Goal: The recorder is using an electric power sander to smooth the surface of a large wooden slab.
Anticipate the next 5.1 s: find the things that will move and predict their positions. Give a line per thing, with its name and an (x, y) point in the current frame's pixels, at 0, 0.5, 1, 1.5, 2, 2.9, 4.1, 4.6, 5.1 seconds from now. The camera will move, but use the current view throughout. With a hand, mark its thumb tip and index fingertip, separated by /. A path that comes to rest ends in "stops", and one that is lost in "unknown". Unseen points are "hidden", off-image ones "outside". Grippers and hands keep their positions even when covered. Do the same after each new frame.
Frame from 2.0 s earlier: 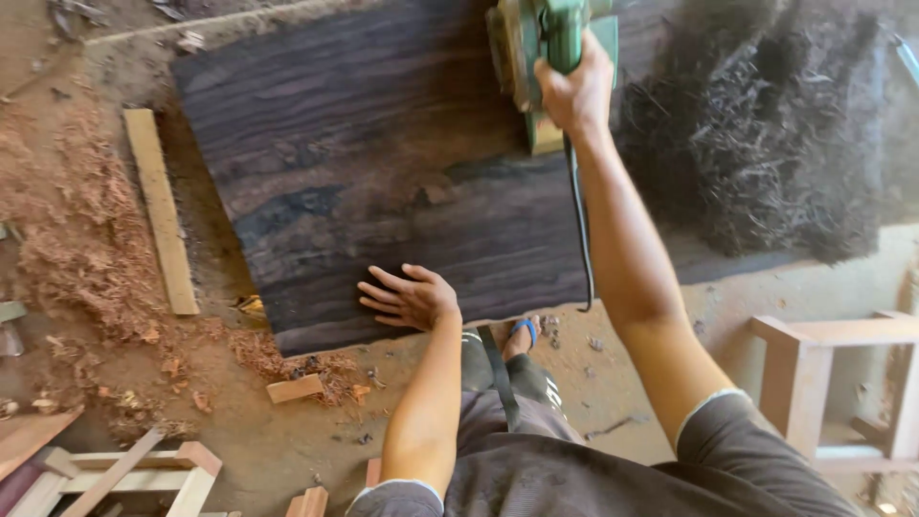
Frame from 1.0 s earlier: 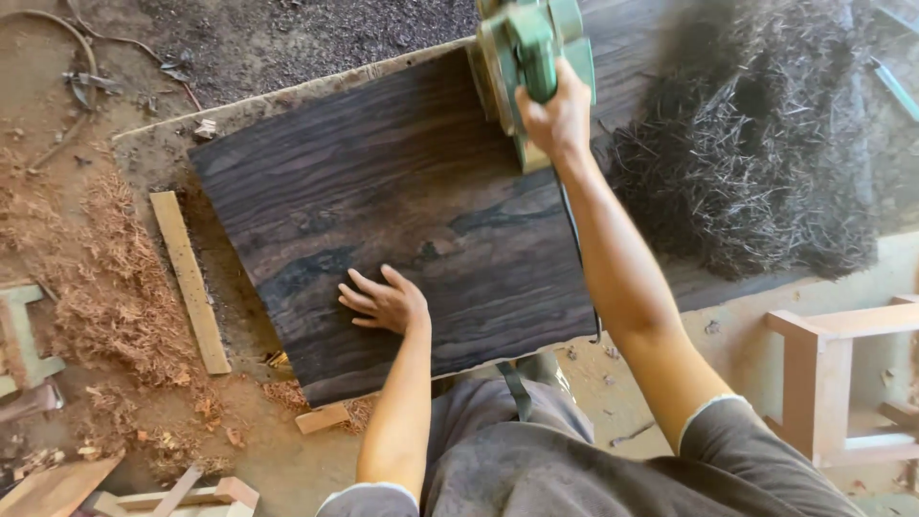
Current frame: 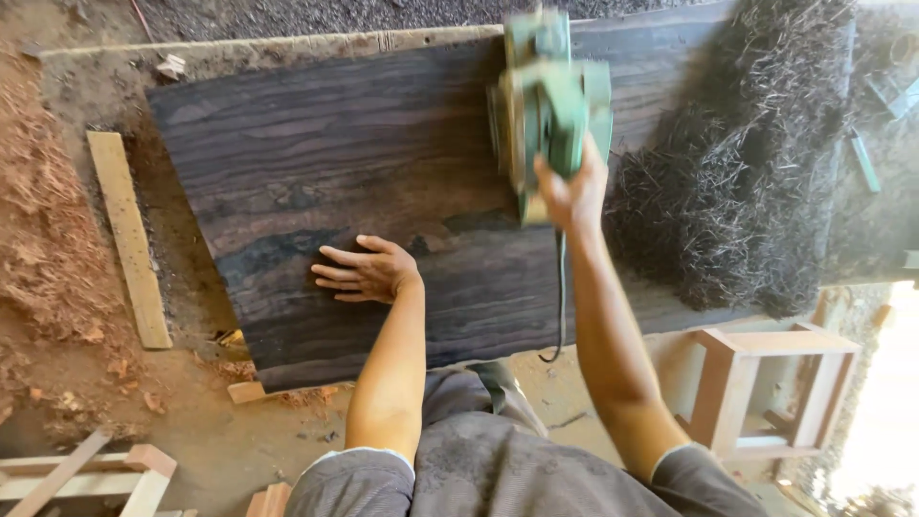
green electric hand planer: (551, 115) (536, 82) (506, 207) (486, 100) (469, 127) (611, 428) (625, 337) (576, 371) (577, 289)
left hand: (358, 239)/(319, 253) (365, 242)/(324, 254) (368, 245)/(326, 256) (370, 246)/(328, 258) (372, 245)/(329, 257) (435, 257)/(395, 240) unknown
right hand: (542, 162)/(553, 138) (530, 121)/(540, 105) (499, 255)/(511, 238) (483, 147)/(493, 128) (463, 173)/(475, 152) (618, 469)/(624, 459) (618, 390)/(631, 386) (574, 417)/(584, 402) (574, 335)/(587, 325)

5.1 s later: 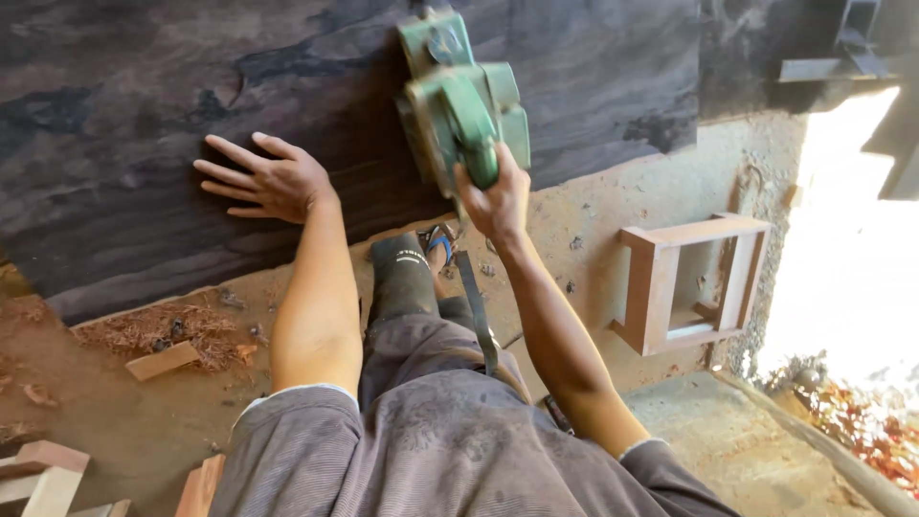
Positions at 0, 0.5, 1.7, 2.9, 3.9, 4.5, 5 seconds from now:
green electric hand planer: (459, 112) (465, 198) (448, 121) outside (447, 68) (467, 154) outside
right hand: (464, 170)/(478, 158) (469, 249)/(478, 234) (438, 146)/(455, 137) outside (435, 82)/(446, 60) (466, 216)/(479, 204) outside

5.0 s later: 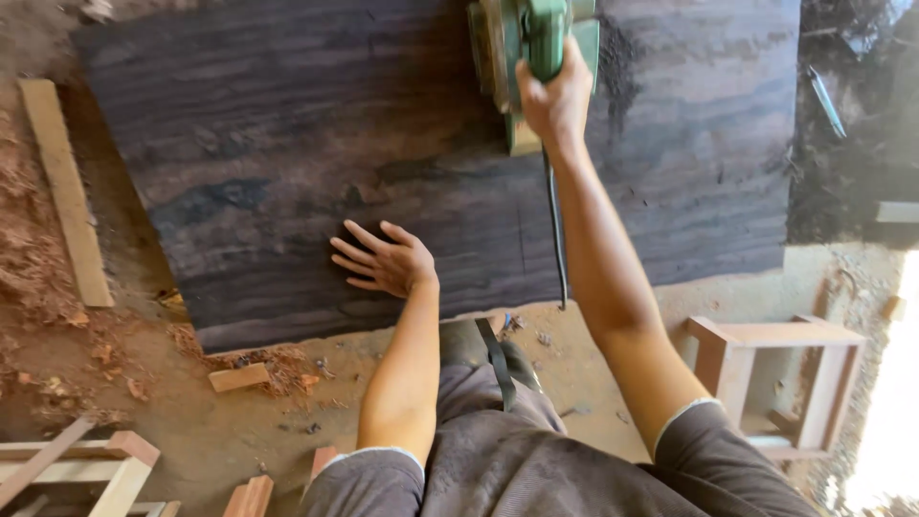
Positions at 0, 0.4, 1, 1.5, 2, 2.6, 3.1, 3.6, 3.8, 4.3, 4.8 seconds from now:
green electric hand planer: (534, 50) (534, 113) (539, 109) (552, 225) (562, 322) (561, 220) (571, 343) (557, 190) (546, 64) (567, 135) (577, 170)
left hand: (381, 221)/(342, 220) (380, 219)/(342, 219) (381, 217)/(344, 216) (388, 226)/(350, 225) (391, 230)/(354, 229) (392, 228)/(354, 226) (393, 229)/(356, 226) (394, 227)/(355, 227) (393, 223)/(353, 223) (418, 202)/(386, 189) (575, 138)/(556, 110)
right hand: (526, 64)/(541, 52) (523, 140)/(538, 126) (531, 143)/(545, 118) (538, 149)/(555, 138) (560, 371)/(569, 357) (550, 223)/(569, 215) (567, 386)/(577, 374) (551, 230)/(563, 220) (537, 93)/(549, 76) (554, 177)/(570, 161) (562, 216)/(575, 211)

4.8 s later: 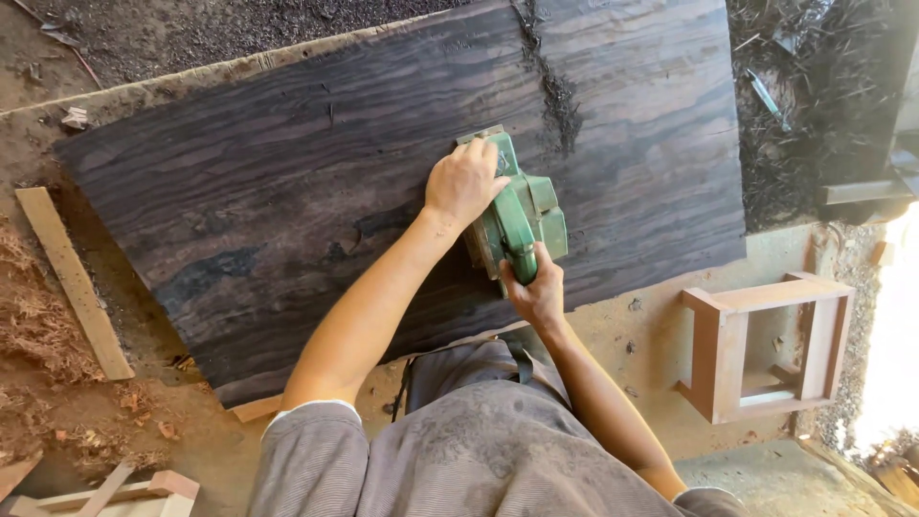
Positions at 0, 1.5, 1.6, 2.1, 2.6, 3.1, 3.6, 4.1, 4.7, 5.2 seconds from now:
green electric hand planer: (513, 213) (496, 83) (491, 68) (525, 210) (495, 60) (509, 124) (508, 168) (473, 82) (476, 223) (430, 77)
left hand: (508, 181)/(486, 157) (351, 184)/(310, 181) (352, 185)/(311, 183) (356, 187)/(314, 184) (356, 190)/(314, 186) (359, 190)/(315, 187) (361, 191)/(318, 187) (362, 192)/(319, 186) (352, 194)/(319, 184) (356, 196)/(319, 189)
right hand: (504, 259)/(516, 252) (492, 115)/(504, 95) (486, 76)/(501, 58) (525, 258)/(537, 241) (493, 85)/(510, 71) (510, 162)/(521, 143) (506, 214)/(516, 189) (471, 116)/(484, 96) (475, 273)/(487, 256) (423, 88)/(440, 77)

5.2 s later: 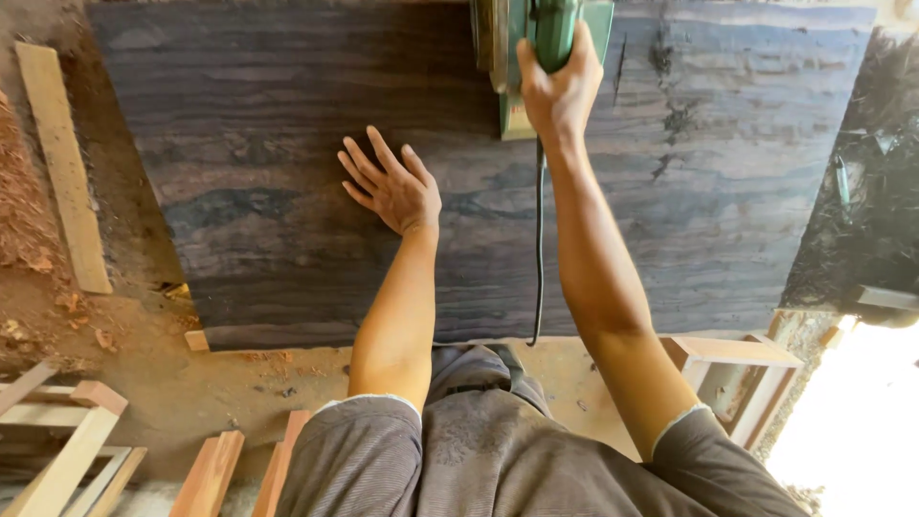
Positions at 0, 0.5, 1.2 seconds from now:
green electric hand planer: (540, 43) (603, 338) (597, 79)
left hand: (407, 148)/(369, 128) (403, 177)/(372, 156) (428, 220)/(392, 204)
right hand: (529, 52)/(549, 46) (590, 382)/(601, 372) (606, 113)/(609, 107)

